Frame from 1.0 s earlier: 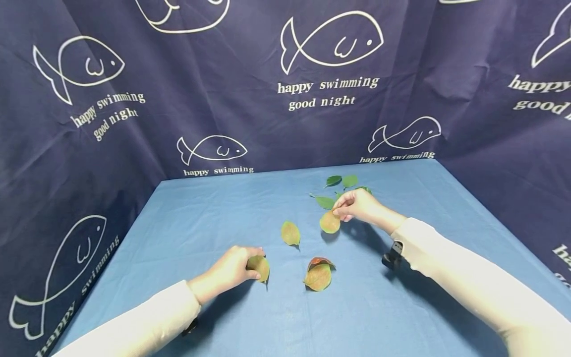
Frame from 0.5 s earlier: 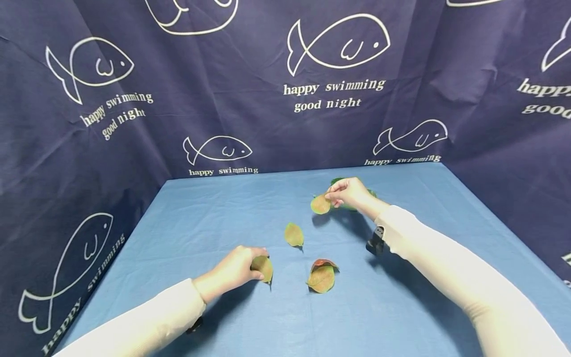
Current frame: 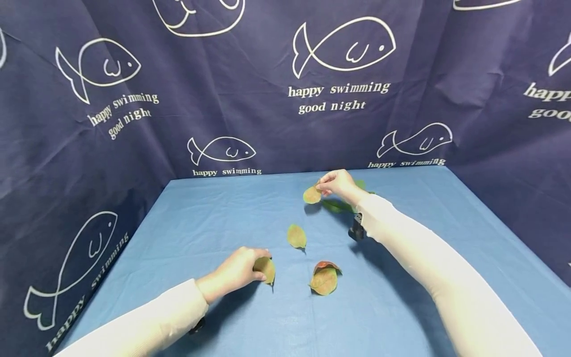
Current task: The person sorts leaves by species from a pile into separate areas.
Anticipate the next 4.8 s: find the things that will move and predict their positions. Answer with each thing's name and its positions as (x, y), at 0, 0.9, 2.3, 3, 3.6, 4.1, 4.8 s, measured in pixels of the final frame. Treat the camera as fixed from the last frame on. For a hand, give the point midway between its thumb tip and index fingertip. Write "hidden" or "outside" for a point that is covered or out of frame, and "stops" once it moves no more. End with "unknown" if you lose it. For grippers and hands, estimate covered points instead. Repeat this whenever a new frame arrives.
yellow-orange leaf: (312, 195) (296, 186) (288, 190) stops
right hand: (324, 188) (308, 179) (301, 183) (301, 184) (304, 181) (304, 179) (292, 196)

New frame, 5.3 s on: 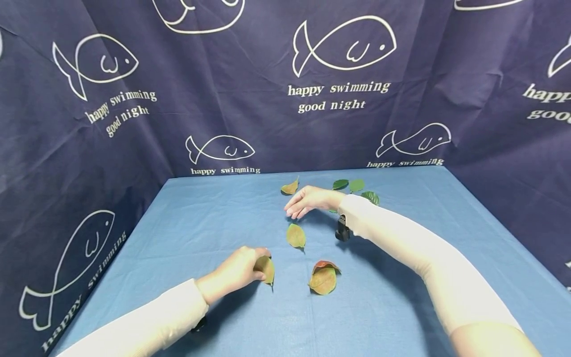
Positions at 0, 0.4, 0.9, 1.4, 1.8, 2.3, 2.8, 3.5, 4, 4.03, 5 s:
yellow-green oval leaf: (296, 236) (296, 236) (296, 237) (288, 222) (285, 202) (284, 187) (277, 183) (273, 185) (268, 187) stops
right hand: (292, 212) (297, 225) (297, 227) (292, 211) (291, 193) (292, 180) (287, 176) (282, 178) (278, 181) stops

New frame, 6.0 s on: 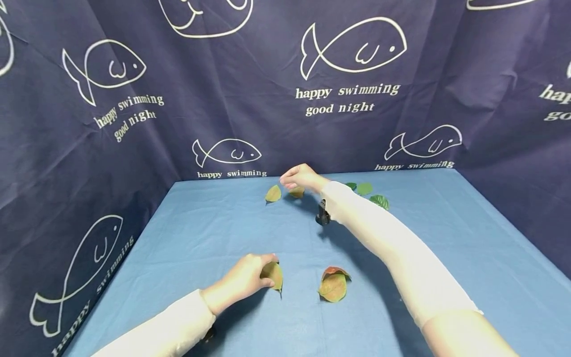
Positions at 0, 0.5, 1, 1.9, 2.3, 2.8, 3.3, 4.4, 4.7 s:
curled reddish-brown leaf: (335, 271) (335, 271) (335, 271) (335, 271) (335, 271) (334, 270) (335, 270) (329, 241) (325, 231)
right hand: (286, 182) (293, 179) (297, 189) (319, 226) (334, 245) (343, 269) (342, 268) (335, 232) (332, 222)

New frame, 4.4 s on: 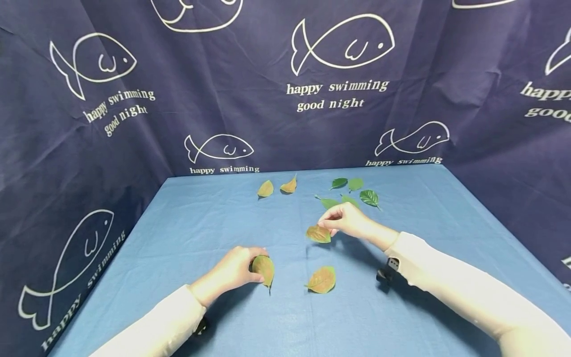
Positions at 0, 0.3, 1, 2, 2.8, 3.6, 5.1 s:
curled reddish-brown leaf: (319, 234) (315, 225) (304, 208) (301, 195) (298, 201) stops
right hand: (325, 226) (322, 216) (311, 201) (308, 191) (314, 190) (317, 195) (330, 275)

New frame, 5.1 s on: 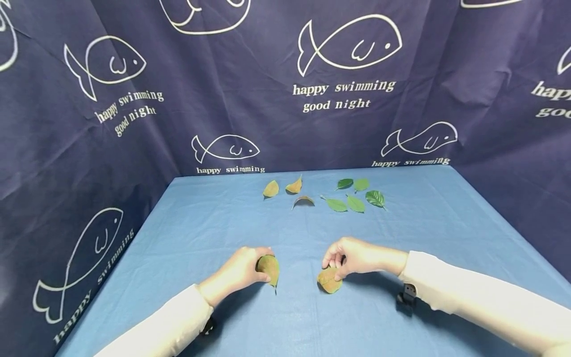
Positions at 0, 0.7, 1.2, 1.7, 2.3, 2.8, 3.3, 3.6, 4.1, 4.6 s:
round orange-green leaf: (329, 281) (328, 277) (326, 273) (326, 267) (323, 248) (314, 226) (307, 211) (310, 202) (302, 191) (296, 185)
pointed olive-yellow leaf: (269, 269) (270, 270) (270, 262) (271, 253) (271, 247) (265, 228) (264, 221) (263, 217) (264, 210) (263, 210)
left hand: (278, 268) (274, 267) (272, 257) (271, 250) (270, 241) (262, 227) (260, 218) (259, 213) stops
right hand: (336, 276) (335, 270) (336, 266) (337, 260) (334, 243) (328, 224) (323, 208) (324, 198) (316, 188) (309, 181)

